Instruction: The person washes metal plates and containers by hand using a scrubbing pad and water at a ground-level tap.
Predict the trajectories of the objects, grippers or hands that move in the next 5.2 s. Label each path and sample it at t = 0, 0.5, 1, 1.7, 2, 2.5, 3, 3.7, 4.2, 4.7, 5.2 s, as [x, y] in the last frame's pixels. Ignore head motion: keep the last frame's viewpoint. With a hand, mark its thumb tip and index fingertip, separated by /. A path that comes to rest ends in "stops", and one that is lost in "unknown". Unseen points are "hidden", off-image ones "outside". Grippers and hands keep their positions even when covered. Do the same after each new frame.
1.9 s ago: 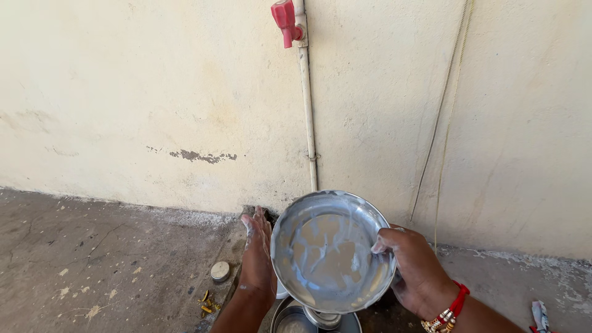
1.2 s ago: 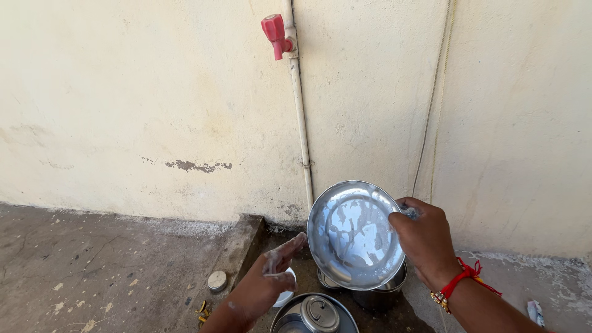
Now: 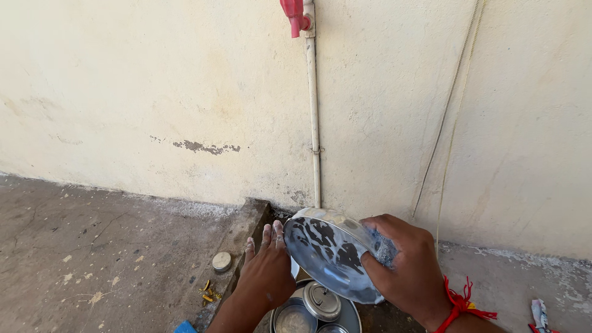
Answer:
shallow round steel plate: [337, 256] [347, 261] [383, 238] [397, 218] [402, 210] [408, 211] [405, 225] [400, 246] [425, 247] [449, 262] [387, 263]
dark soapy scrubbing pad: [382, 248] [398, 260] [441, 222] [445, 197] [452, 193] [454, 191] [432, 206] [421, 208] [411, 243] [387, 260] [418, 205]
left hand: [286, 274]/[280, 229] [321, 295]/[315, 250] [340, 270]/[297, 235] [344, 241]/[309, 211] [313, 197]/[333, 207] [288, 197]/[333, 210] [294, 202]/[332, 218] [334, 198]/[337, 229] [353, 210]/[350, 237] [363, 220]/[357, 246] [327, 247]/[319, 257]
right hand: [366, 254]/[363, 229] [383, 269]/[366, 236] [425, 236]/[404, 211] [426, 210]/[419, 201] [433, 203]/[429, 192] [435, 199]/[427, 191] [418, 216]/[408, 205] [407, 222]/[395, 220] [390, 259]/[403, 218] [393, 287]/[374, 273] [419, 219]/[412, 199]

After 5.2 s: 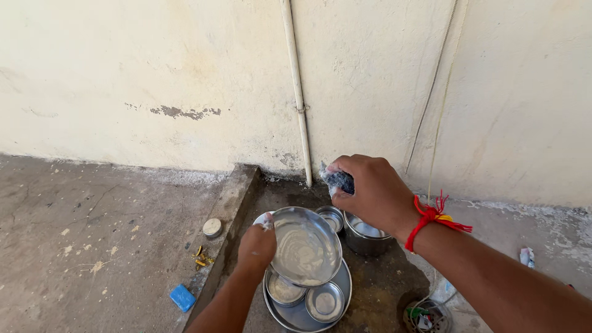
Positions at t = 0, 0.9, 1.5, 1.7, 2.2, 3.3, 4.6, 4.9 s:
shallow round steel plate: [302, 246] [334, 285] stops
dark soapy scrubbing pad: [339, 180] [319, 188] [313, 182] [338, 165] [354, 154] [302, 170] [306, 181] [324, 160]
round ribbed steel tiffin container: [285, 289] [285, 289] [275, 278] [280, 273] [289, 208] [307, 195] stops
left hand: [269, 222]/[265, 231] [292, 294]/[284, 287] [287, 288]/[284, 289] [297, 264]/[292, 266] [265, 183]/[278, 195] [272, 170]/[297, 173] [275, 162]/[298, 170] [297, 163]/[314, 174]
right hand: [337, 197]/[333, 174] [314, 199]/[314, 179] [305, 193]/[304, 169] [333, 177]/[333, 155] [349, 161]/[351, 145] [314, 178]/[304, 153] [314, 195]/[302, 167] [321, 170]/[322, 148]

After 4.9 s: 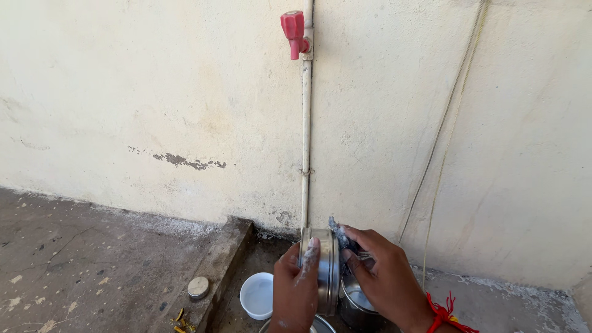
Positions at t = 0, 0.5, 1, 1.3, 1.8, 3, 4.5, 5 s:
dark soapy scrubbing pad: [344, 240] [346, 244] [337, 263] [334, 266] [339, 260] [341, 242] [335, 260] [337, 255]
round ribbed steel tiffin container: [320, 271] [325, 277] [313, 287] [309, 292] [314, 287] [317, 280] [309, 268] [311, 266]
left hand: [315, 241]/[329, 252] [326, 249]/[335, 260] [309, 248]/[318, 268] [298, 249]/[310, 267] [308, 251]/[320, 273] [304, 241]/[319, 264] [308, 243]/[317, 245] [305, 276]/[317, 263]
right hand: [342, 252]/[341, 227] [343, 254]/[341, 229] [334, 263]/[331, 243] [328, 264]/[328, 247] [334, 255]/[330, 240] [332, 252]/[328, 223] [333, 279]/[327, 247] [336, 282]/[322, 250]

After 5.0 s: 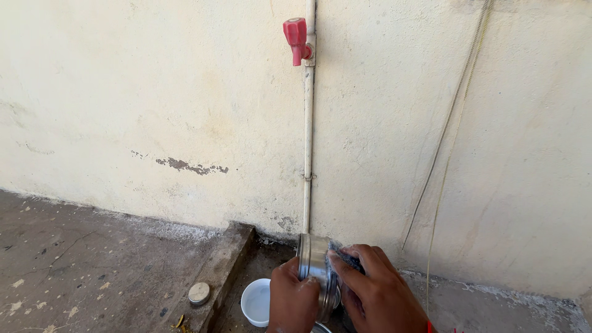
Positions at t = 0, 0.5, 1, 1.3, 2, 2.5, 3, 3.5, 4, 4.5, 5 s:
dark soapy scrubbing pad: [345, 262] [339, 271] [343, 269] [350, 264] [366, 254] [375, 257] [366, 268] [361, 272] [355, 275] [349, 279] [349, 273]
round ribbed steel tiffin container: [317, 273] [318, 280] [331, 287] [353, 303] [332, 291] [355, 310] [339, 302] [320, 287] [329, 290] [336, 302] [331, 305]
left hand: [312, 283]/[324, 269] [313, 291]/[325, 271] [342, 295]/[349, 285] outside/[360, 322] outside/[349, 324] outside outside/[364, 320] [340, 286]/[344, 294] [342, 320]/[351, 314] [350, 323]/[361, 306] outside/[346, 308]
right hand: [344, 289]/[331, 256] [336, 299]/[323, 277] [342, 267]/[331, 259] [367, 246]/[345, 259] [350, 269]/[344, 256] [356, 252]/[344, 256] [353, 264]/[336, 256] [330, 273]/[323, 254] [334, 270]/[327, 257] [340, 267]/[327, 255] [342, 262]/[331, 252]

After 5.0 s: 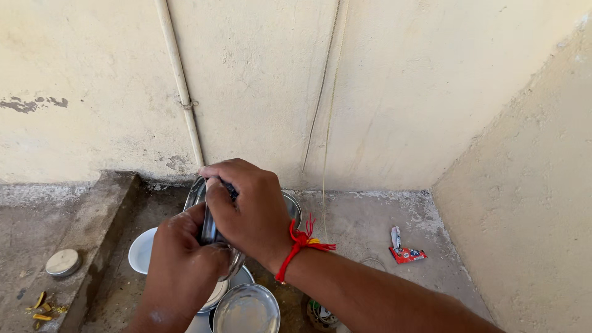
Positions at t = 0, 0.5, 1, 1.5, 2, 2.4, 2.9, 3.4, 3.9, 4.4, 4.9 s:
dark soapy scrubbing pad: [228, 190] [240, 186] [241, 176] [246, 179] [250, 178] [253, 176] [257, 175] [262, 161] [218, 225] [251, 174] [214, 227]
round ribbed steel tiffin container: [213, 227] [226, 214] [207, 213] [217, 212] [199, 219] [211, 228] [206, 217] [222, 209] [194, 239] [214, 217] [205, 215]
left hand: [221, 254]/[233, 227] [218, 200]/[213, 224] [178, 179]/[192, 225] [172, 168]/[184, 224] [108, 176]/[152, 195] [162, 180]/[187, 220] [108, 188]/[153, 190] [148, 183]/[172, 193] [158, 195]/[174, 207] [161, 188]/[176, 192] [151, 185]/[162, 192]
right hand: [216, 179]/[206, 171] [239, 169]/[223, 173] [230, 166]/[218, 161] [246, 162]/[223, 165] [252, 180]/[230, 188] [227, 170]/[215, 182] [255, 159]/[229, 177] [271, 145]/[245, 158] [193, 227]/[191, 217] [234, 158]/[237, 158] [225, 244]/[217, 230]

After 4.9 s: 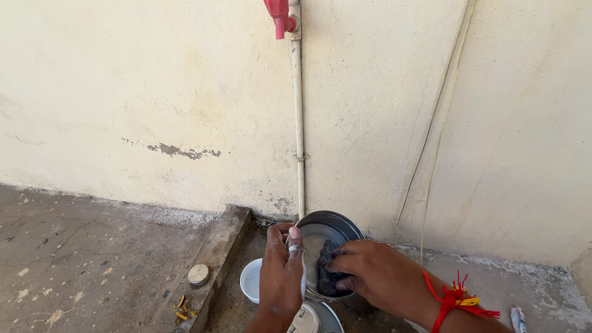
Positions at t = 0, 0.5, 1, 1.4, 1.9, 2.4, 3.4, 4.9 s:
dark soapy scrubbing pad: [332, 268] [330, 282] [332, 278] [332, 296] [335, 279] [338, 260] [344, 267] [347, 266]
round ribbed steel tiffin container: [327, 256] [341, 270] [333, 271] [337, 281] [332, 292] [327, 277] [275, 328] [270, 302]
left hand: [293, 225]/[294, 232] [309, 232]/[313, 229] [306, 236]/[307, 230] [316, 242]/[314, 236] [308, 258]/[306, 247] [285, 250]/[287, 268] [262, 317]/[250, 323] [306, 274]/[308, 277]
right hand: [341, 285]/[334, 271] [334, 292]/[322, 275] [343, 292]/[336, 276] [343, 308]/[341, 295] [328, 322]/[317, 291] [343, 276]/[357, 260] [348, 274]/[360, 261] [354, 276]/[361, 273]

